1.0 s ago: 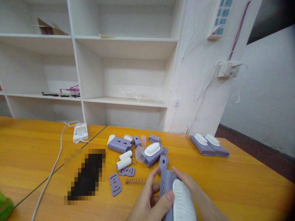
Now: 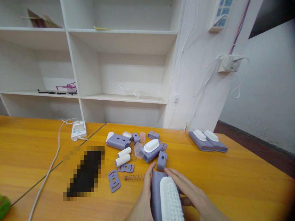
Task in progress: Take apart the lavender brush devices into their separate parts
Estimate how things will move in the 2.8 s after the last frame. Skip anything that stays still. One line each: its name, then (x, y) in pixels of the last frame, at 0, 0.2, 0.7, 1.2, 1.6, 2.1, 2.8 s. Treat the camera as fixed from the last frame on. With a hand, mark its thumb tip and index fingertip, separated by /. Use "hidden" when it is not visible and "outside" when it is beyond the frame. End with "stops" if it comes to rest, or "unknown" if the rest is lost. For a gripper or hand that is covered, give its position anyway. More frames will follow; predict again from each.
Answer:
lavender brush housing with keyhole slots: (159, 195) (159, 197) (158, 199) (162, 203) (162, 209) (160, 207) (156, 214)
white oval brush head: (171, 200) (172, 201) (172, 203) (177, 206) (166, 207) (163, 206) (159, 204)
left hand: (168, 192)/(157, 162) (166, 174)/(161, 161) outside/(158, 167) (171, 203)/(165, 173) outside/(163, 184) outside/(154, 176) outside/(157, 188)
right hand: outside/(167, 172) outside/(167, 175) outside/(166, 176) outside/(166, 179) outside/(164, 180) outside/(163, 183) outside/(159, 180)

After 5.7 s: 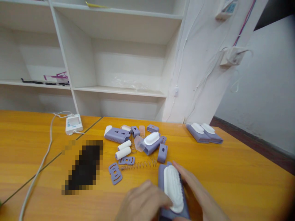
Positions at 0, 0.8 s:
lavender brush housing with keyhole slots: (171, 192) (166, 202)
white oval brush head: (174, 188) (168, 204)
right hand: (176, 210)/(175, 167) (169, 200)/(160, 176)

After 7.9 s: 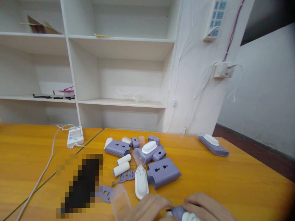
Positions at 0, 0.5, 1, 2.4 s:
white lint roller: hidden (168, 218) hidden outside

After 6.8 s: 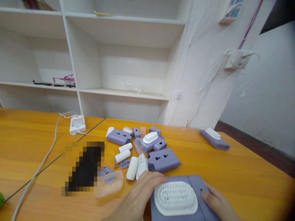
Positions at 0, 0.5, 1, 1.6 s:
lavender device body with white brush: (176, 199) (175, 198) (163, 186) (166, 195)
lavender end cap: hidden hidden (222, 187) (223, 181)
left hand: outside/(167, 182) (161, 202)/(166, 183) (160, 217)/(154, 173) (159, 206)/(154, 182)

